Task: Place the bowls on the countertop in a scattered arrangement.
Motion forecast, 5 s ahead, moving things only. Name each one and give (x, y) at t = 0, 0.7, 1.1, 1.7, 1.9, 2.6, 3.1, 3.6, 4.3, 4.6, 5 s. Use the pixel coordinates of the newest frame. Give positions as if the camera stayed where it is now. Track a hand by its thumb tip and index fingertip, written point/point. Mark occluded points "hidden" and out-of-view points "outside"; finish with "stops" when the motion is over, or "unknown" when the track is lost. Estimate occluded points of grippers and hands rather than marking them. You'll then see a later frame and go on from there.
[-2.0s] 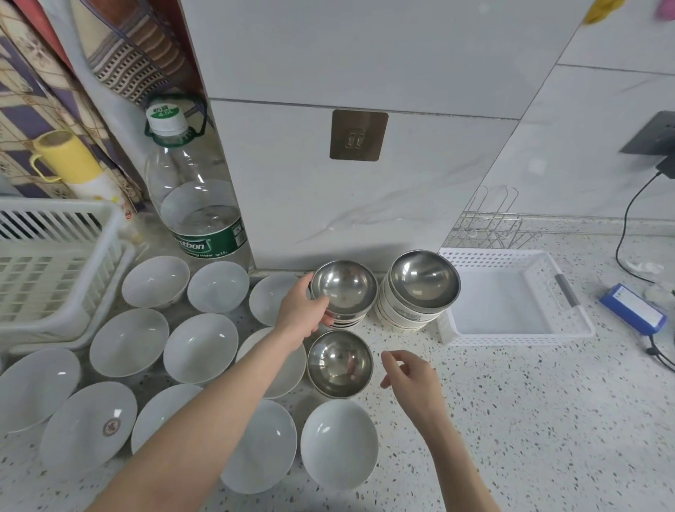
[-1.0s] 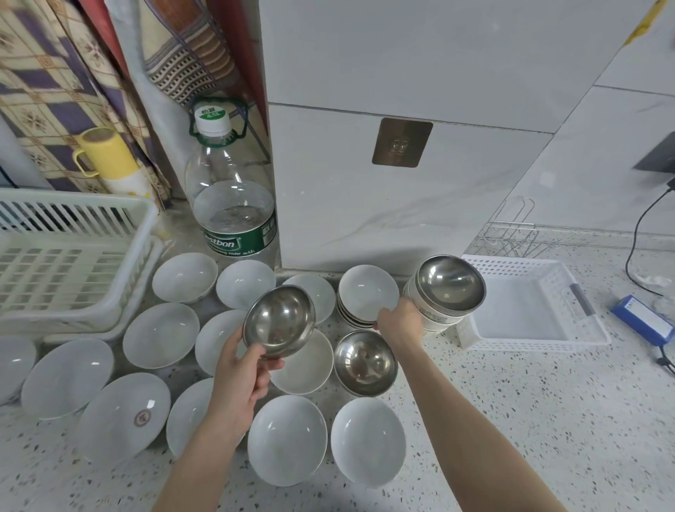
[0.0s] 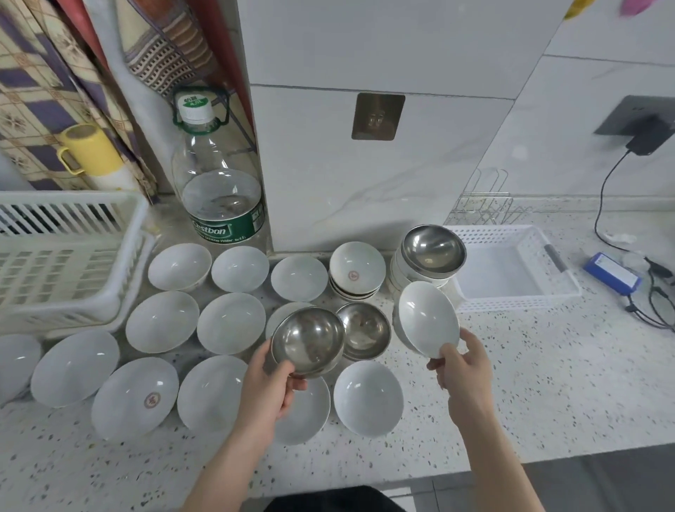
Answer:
stainless steel bowl: (308, 342) (430, 342) (432, 332) (421, 328) stops
white ceramic bowl: (427, 319) (507, 334) (515, 334) (494, 349) (489, 355) (443, 394) (435, 394) stops
left hand: (294, 363)/(288, 333) (415, 352)/(394, 320) (422, 345)/(394, 307) (415, 340)/(373, 317) (418, 341)/(374, 319) (413, 387)/(403, 382) (400, 390)/(398, 397) (401, 391)/(399, 406) (379, 364)/(379, 386) (341, 334)/(340, 344) (343, 278)/(317, 269)
right hand: (446, 352)/(449, 325) (528, 363)/(529, 337) (542, 357)/(527, 330) (520, 368)/(508, 341) (517, 372)/(503, 344) (474, 401)/(458, 370) (465, 403)/(451, 373) (463, 396)/(452, 370) (472, 366)/(465, 359) (460, 326)/(453, 321) (409, 303)/(399, 298)

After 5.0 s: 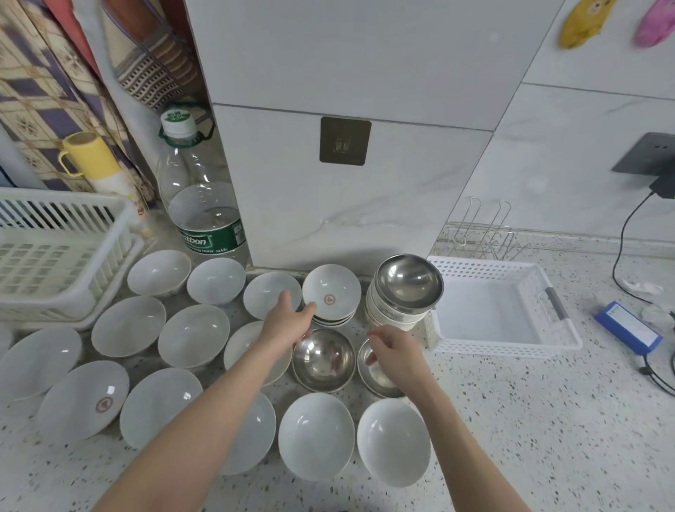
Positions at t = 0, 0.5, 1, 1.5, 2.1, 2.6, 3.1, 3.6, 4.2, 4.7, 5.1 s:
white bowl with red patterned outside: (331, 291) (331, 293) (323, 290) (258, 286) (248, 304) (258, 322) (315, 344) (349, 363) (368, 376) (422, 398) (486, 446)
bluish-white ceramic bowl: hidden hidden (332, 303) (332, 303) (326, 297) (350, 329) (470, 376) (462, 378) (452, 377) stops
left hand: (312, 302)/(290, 290) (310, 302)/(315, 281) (298, 302)/(304, 275) (245, 308)/(249, 289) (234, 327)/(239, 307) (246, 348)/(247, 325) (307, 375)/(304, 346) (352, 396)/(331, 360) (370, 414)/(349, 374) (408, 437)/(400, 383) (459, 464)/(465, 409)
right hand: (374, 337)/(365, 331) (371, 351)/(361, 347) (361, 336)/(351, 332) (344, 310)/(344, 325) (350, 312)/(354, 299) (373, 360)/(367, 333) (489, 408)/(499, 383) (484, 401)/(479, 374) (478, 397)/(470, 369) (486, 383)/(481, 376) (520, 437)/(514, 451)

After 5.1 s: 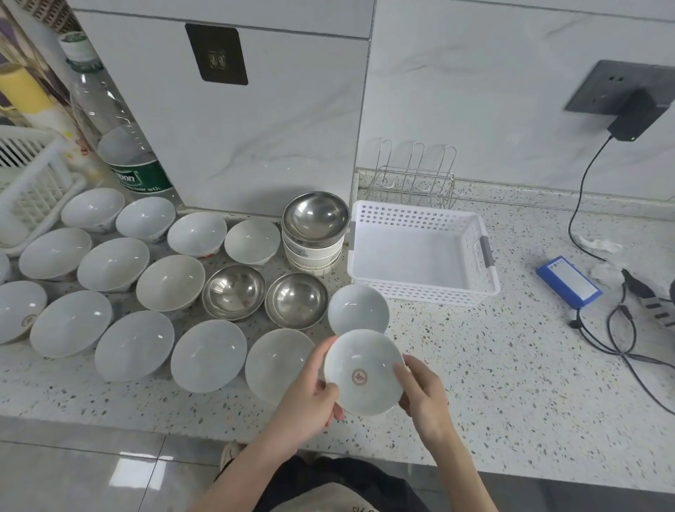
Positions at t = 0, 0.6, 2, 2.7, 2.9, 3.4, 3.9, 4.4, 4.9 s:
white bowl with red patterned outside: (364, 372) (356, 385) stops
stainless steel bowl: (315, 217) (315, 217) (315, 217) (316, 216) (312, 199) (252, 201) (235, 221) (275, 248) (330, 285)
cream ceramic bowl: hidden hidden hidden hidden (298, 223) (298, 223) (305, 212) (399, 247) (432, 317)
left hand: (331, 384)/(344, 335) (365, 423)/(339, 348) (302, 307)/(289, 287) (276, 226)/(271, 221) (274, 204)/(273, 206) (234, 222)/(239, 221) (216, 242)/(219, 244) (252, 268)/(255, 270) (313, 306)/(319, 309)
right hand: (393, 363)/(386, 376) (384, 395)/(374, 385) (397, 312)/(393, 318) (340, 227)/(347, 223) (339, 215)/(337, 210) (333, 229)/(351, 234) (340, 241)/(334, 233) (429, 295)/(419, 275) (457, 341)/(450, 322)

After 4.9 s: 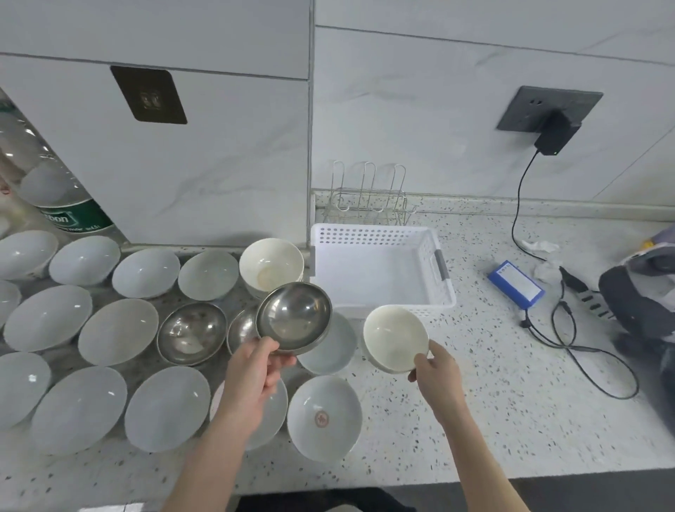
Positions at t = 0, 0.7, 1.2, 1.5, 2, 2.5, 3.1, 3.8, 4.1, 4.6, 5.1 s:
stainless steel bowl: (293, 318) (317, 350) (382, 381) (406, 407) (399, 416) (394, 411) stops
cream bowl with green print: (271, 265) (271, 265) (271, 265) (271, 265) (271, 265) (271, 265) (271, 265) (271, 265) (272, 265) (256, 251) (200, 261)
beige ceramic bowl: hidden hidden hidden hidden hidden hidden hidden hidden hidden (273, 280) (263, 268)
left hand: (276, 344)/(283, 345) (305, 384)/(311, 383) (361, 402)/(360, 382) (385, 426)/(367, 388) (404, 440)/(361, 385) (406, 450)/(358, 381) (366, 403)/(339, 365) (253, 278)/(228, 267) (253, 281)/(252, 264) (234, 277)/(243, 259) (192, 285)/(197, 280)
right hand: (421, 359)/(414, 339) (415, 354)/(406, 333) (426, 362)/(415, 372) (438, 405)/(432, 396) (431, 415)/(425, 410) (427, 414)/(421, 406) (440, 369)/(437, 374) (348, 315)/(342, 323) (338, 322)/(332, 329) (326, 308)/(320, 312) (294, 275)/(301, 282)

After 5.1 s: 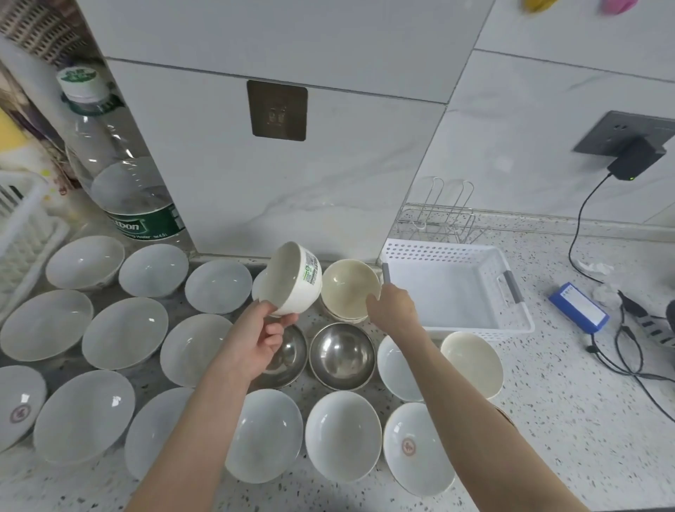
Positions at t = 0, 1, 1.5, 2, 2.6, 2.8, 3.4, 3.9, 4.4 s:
cream bowl with green print: (289, 280) (287, 299) (408, 332) (469, 371) (483, 383) (485, 383) (559, 394) (593, 447) (581, 453)
beige ceramic bowl: (350, 288) (386, 291) (566, 332) (547, 373) (532, 368) stops
left hand: (279, 305)/(283, 299) (276, 329)/(282, 314) (393, 358)/(396, 344) (455, 402)/(454, 381) (467, 415)/(464, 390) (469, 418)/(466, 392) (529, 420)/(528, 386) (561, 461)/(543, 419) (603, 499)/(556, 418)
right hand: (375, 295)/(379, 302) (414, 317)/(405, 302) (586, 368)/(571, 346) (573, 394)/(557, 368) (559, 390)/(543, 362) (555, 392)/(540, 367) (597, 382)/(576, 387) (621, 456)/(591, 439) (586, 454)/(569, 441)

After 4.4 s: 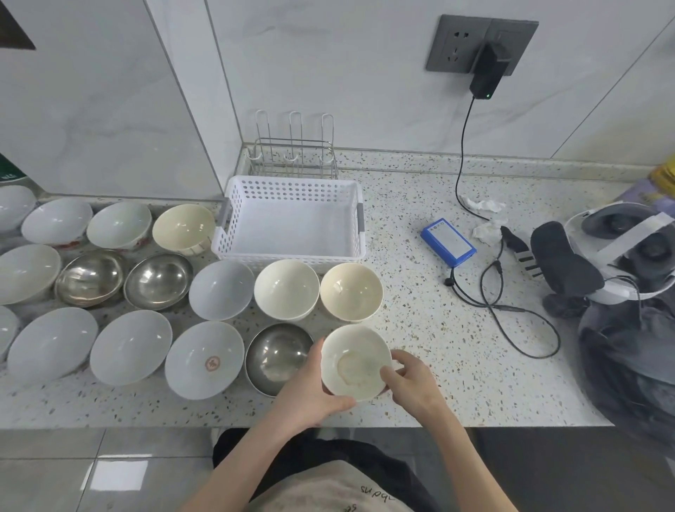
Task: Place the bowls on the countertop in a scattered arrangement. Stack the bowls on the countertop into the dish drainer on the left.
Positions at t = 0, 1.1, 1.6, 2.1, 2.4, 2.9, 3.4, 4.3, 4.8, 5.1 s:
left hand: (359, 403)/(343, 333) (339, 371)/(318, 327) (126, 354)/(122, 354) outside outside outside outside outside outside outside
right hand: (384, 371)/(375, 360) (388, 338)/(394, 335) (241, 303)/(238, 295) outside outside outside outside outside outside outside

